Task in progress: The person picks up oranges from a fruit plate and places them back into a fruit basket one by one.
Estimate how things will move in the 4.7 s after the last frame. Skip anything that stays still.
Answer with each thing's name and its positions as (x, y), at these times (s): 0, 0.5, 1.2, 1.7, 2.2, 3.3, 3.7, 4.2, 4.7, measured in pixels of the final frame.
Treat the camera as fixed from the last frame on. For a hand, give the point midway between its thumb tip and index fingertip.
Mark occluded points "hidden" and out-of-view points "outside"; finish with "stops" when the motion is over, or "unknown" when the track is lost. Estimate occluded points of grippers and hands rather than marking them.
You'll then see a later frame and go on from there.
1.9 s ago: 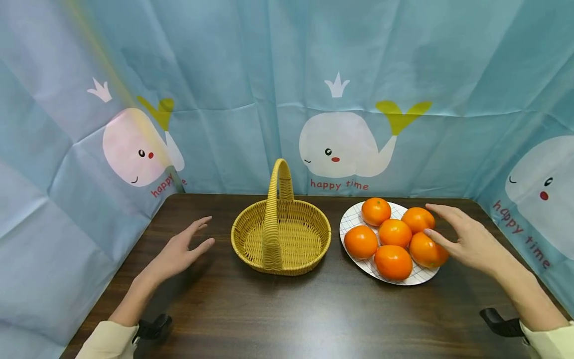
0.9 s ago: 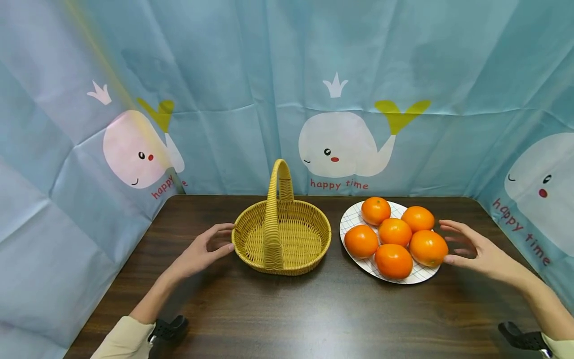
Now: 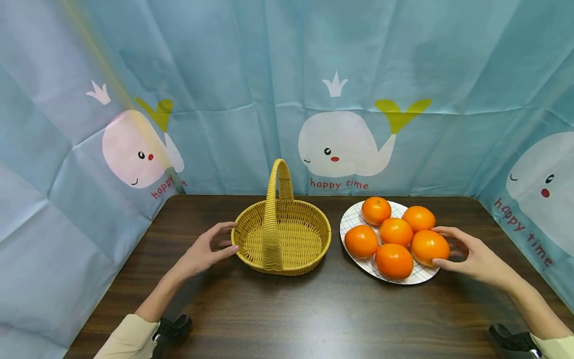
large orange: (430, 248) (443, 243) (444, 223) (416, 213) (380, 212) (323, 226) (317, 228) (275, 247) (275, 247)
right hand: (431, 247) (447, 242) (448, 223) (420, 213) (382, 214) (319, 225) (312, 228) (319, 229) (358, 224)

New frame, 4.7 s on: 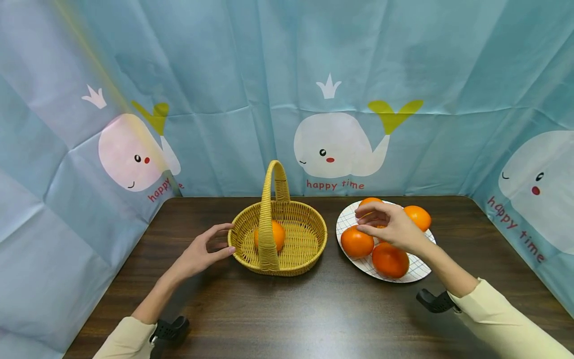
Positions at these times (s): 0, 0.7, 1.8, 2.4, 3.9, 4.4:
large dark orange: (390, 259) (390, 259) (390, 259) (391, 259) (398, 252) (382, 240)
right hand: (353, 224) (396, 226) (406, 259) (392, 263) (401, 254) (386, 244)

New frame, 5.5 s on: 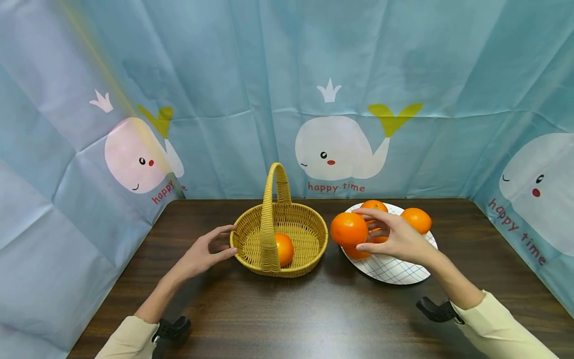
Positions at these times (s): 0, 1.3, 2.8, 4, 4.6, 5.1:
large dark orange: (349, 229) (311, 231) (293, 230) stops
right hand: (352, 233) (310, 233) (373, 231) (350, 243) (349, 246) (352, 240)

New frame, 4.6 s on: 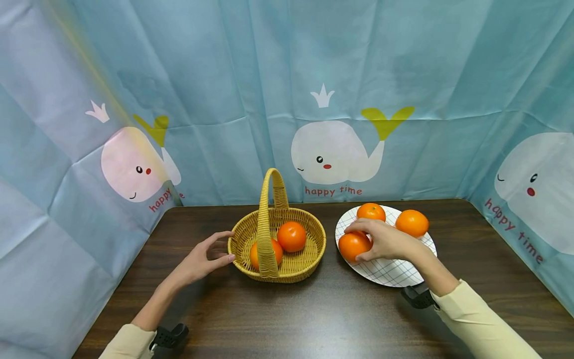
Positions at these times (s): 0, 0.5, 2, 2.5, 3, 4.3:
round orange: (354, 247) (356, 240) (314, 236) (309, 240) (296, 255) (296, 255)
right hand: (346, 249) (349, 243) (308, 236) (302, 240) (301, 247) (388, 242)

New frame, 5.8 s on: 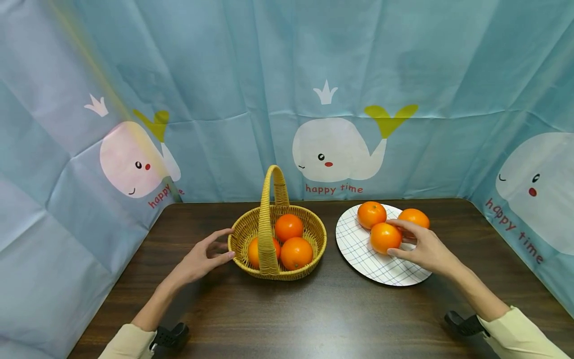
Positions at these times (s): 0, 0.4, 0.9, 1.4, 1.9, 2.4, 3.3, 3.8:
medium orange: (386, 238) (382, 236) (372, 232) (359, 226) (350, 223) (340, 220) (318, 220) (311, 223)
right hand: (383, 240) (382, 238) (372, 233) (360, 226) (351, 224) (341, 221) (317, 220) (309, 223)

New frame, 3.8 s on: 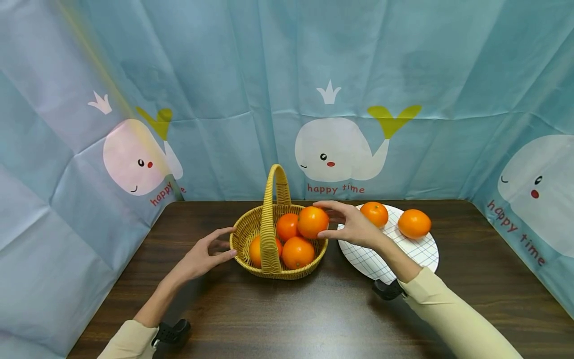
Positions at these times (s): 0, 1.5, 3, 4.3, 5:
medium orange: (313, 222) (297, 230) stops
small orange: (374, 215) (374, 215) (374, 215) (371, 212) (357, 208)
right hand: (311, 222) (372, 229) (365, 210) (364, 210) (351, 205)

